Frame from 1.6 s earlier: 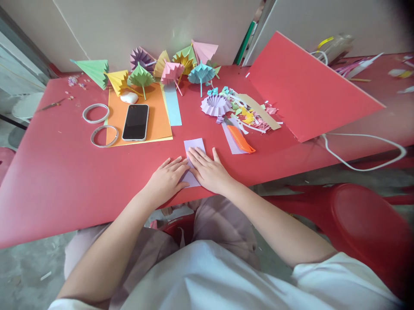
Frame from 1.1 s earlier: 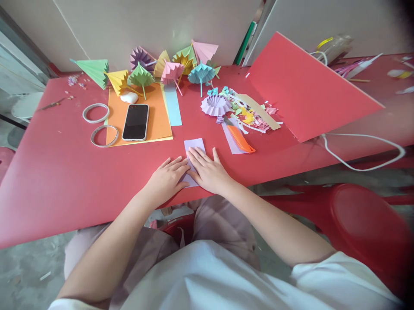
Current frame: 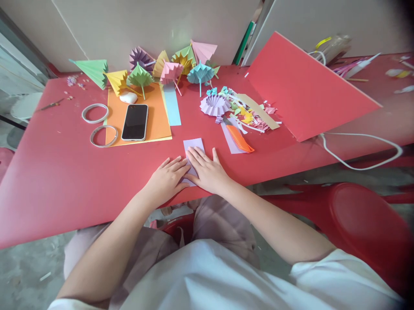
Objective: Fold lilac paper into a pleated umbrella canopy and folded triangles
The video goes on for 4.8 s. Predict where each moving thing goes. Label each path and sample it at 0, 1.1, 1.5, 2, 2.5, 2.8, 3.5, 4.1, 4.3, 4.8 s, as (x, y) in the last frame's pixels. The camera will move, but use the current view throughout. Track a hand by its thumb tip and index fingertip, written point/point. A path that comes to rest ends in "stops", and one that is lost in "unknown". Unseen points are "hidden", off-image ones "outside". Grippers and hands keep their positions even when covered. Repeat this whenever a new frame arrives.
left hand: (188, 183)/(190, 165) (157, 200)/(160, 186) (208, 190)/(194, 165) (190, 205)/(179, 176) (167, 201)/(154, 178) (208, 172)/(199, 153) (213, 172)/(203, 153) (191, 168)/(195, 151) (196, 168)/(197, 147) (198, 168)/(200, 161)
right hand: (183, 173)/(185, 151) (182, 175)/(184, 151) (187, 172)/(184, 152) (182, 177)/(184, 152) (181, 177)/(184, 151) (186, 172)/(182, 153) (189, 170)/(181, 151) (196, 167)/(185, 149) (200, 159)/(186, 147) (211, 175)/(202, 173)

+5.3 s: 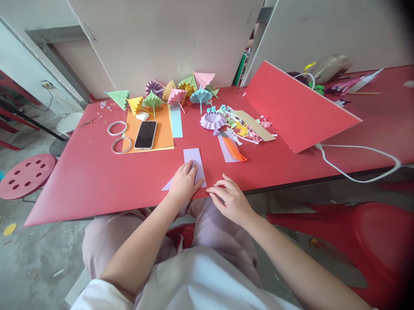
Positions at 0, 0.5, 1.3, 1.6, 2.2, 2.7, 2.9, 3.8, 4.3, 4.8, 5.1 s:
right hand: (212, 190)/(205, 189) (207, 175)/(204, 176) (200, 149)/(198, 150) (201, 157)/(200, 157) (200, 148)/(198, 151) (200, 154)/(199, 156) (200, 150)/(198, 153) (200, 149)/(198, 151) (202, 163)/(201, 165) (206, 180)/(206, 184) (207, 184)/(207, 188)

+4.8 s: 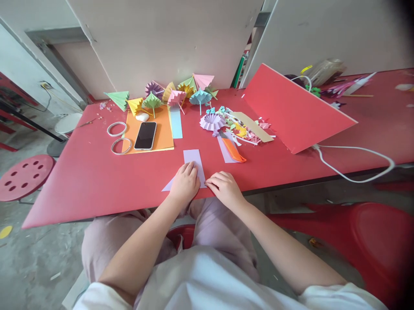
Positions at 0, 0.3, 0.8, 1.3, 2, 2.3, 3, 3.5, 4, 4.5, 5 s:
folded lilac paper sheet: (189, 173) (189, 173) (189, 173) (198, 186) (194, 166) (175, 165) (168, 162) (169, 157) (175, 166) (175, 169) (177, 162)
left hand: (197, 176)/(199, 169) (200, 178)/(198, 168) (204, 182)/(201, 166) (209, 189)/(208, 178) (175, 156)/(178, 159) (161, 152)/(166, 153) (151, 150)/(153, 156) (151, 150)/(154, 156) (158, 153)/(162, 155) (161, 156)/(164, 158) (152, 154)/(154, 157)
right hand: (206, 181)/(205, 185) (207, 185)/(207, 188) (209, 192)/(208, 195) (216, 192)/(215, 202) (204, 154)/(201, 154) (166, 149)/(163, 152) (177, 146)/(177, 148) (179, 139)/(180, 141) (169, 153)/(166, 156) (167, 155)/(167, 159) (171, 150)/(171, 154)

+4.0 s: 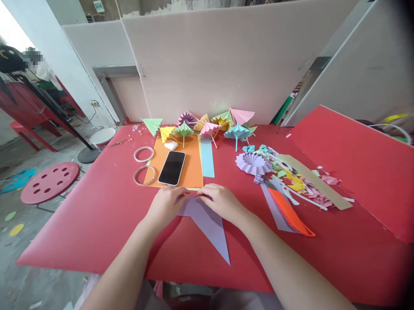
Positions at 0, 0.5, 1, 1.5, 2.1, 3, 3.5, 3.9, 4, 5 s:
folded lilac paper sheet: (206, 217) (206, 223) (209, 213) (210, 206) (214, 221) (202, 207) (207, 209) (214, 224) (213, 220) (206, 213)
left hand: (187, 195)/(191, 197) (189, 198)/(193, 203) (179, 194)/(181, 199) (170, 188)/(171, 191) (191, 197)/(193, 205) (178, 188)/(179, 194) (184, 191)/(185, 197) (192, 196)/(194, 205) (190, 195)/(191, 202) (183, 190)/(185, 196)
right hand: (199, 196)/(195, 199) (196, 198)/(196, 203) (202, 192)/(201, 198) (206, 187)/(205, 193) (200, 195)/(196, 197) (219, 189)/(220, 192) (211, 183)/(209, 186) (203, 198)/(200, 200) (205, 197)/(203, 199) (202, 190)/(199, 194)

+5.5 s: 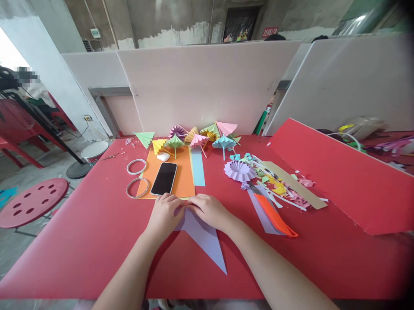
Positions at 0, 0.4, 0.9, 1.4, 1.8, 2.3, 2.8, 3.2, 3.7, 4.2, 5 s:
folded lilac paper sheet: (201, 231) (205, 217) (198, 214) (199, 227) (186, 207) (192, 207) (201, 225) (184, 206) (192, 208) (196, 223) (198, 205)
left hand: (181, 205)/(184, 209) (170, 200)/(172, 205) (177, 193)/(177, 194) (184, 200)/(180, 210) (164, 188)/(162, 196) (169, 190)/(170, 195) (183, 198)/(184, 202) (161, 187)/(160, 193) (170, 189)/(170, 196) (180, 202)/(183, 207) (165, 191)/(167, 190)
right hand: (190, 204)/(187, 208) (198, 195)/(197, 202) (197, 192)/(197, 197) (193, 201)/(194, 203) (201, 193)/(203, 196) (203, 188)/(201, 189) (195, 198)/(195, 200) (202, 192)/(203, 193) (198, 189)/(196, 188) (192, 200)/(190, 205) (202, 188)/(200, 193)

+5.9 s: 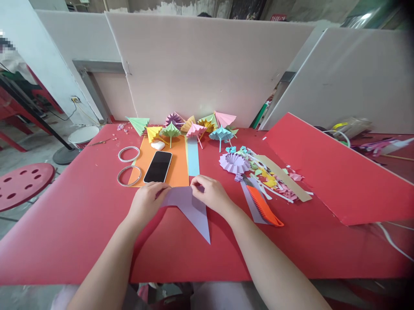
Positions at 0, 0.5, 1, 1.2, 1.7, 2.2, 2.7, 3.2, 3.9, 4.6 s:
folded lilac paper sheet: (191, 206) (185, 200) (191, 204) (190, 206) (183, 196) (183, 192) (183, 188) (184, 185) (183, 199) (172, 191)
left hand: (167, 188)/(171, 192) (160, 185)/(163, 189) (171, 188)/(173, 192) (170, 184)/(167, 175) (180, 195)/(177, 180) (177, 193)/(167, 167) (174, 191)/(169, 168) (171, 190)/(167, 169) (175, 185)/(166, 167) (157, 178)/(155, 171)
right hand: (194, 186)/(193, 190) (201, 183)/(202, 185) (187, 187)/(185, 182) (187, 187)/(185, 189) (189, 182)/(185, 177) (183, 189)/(181, 173) (191, 180)/(188, 172) (193, 180)/(193, 169) (187, 192)/(187, 175) (190, 181)/(194, 165)

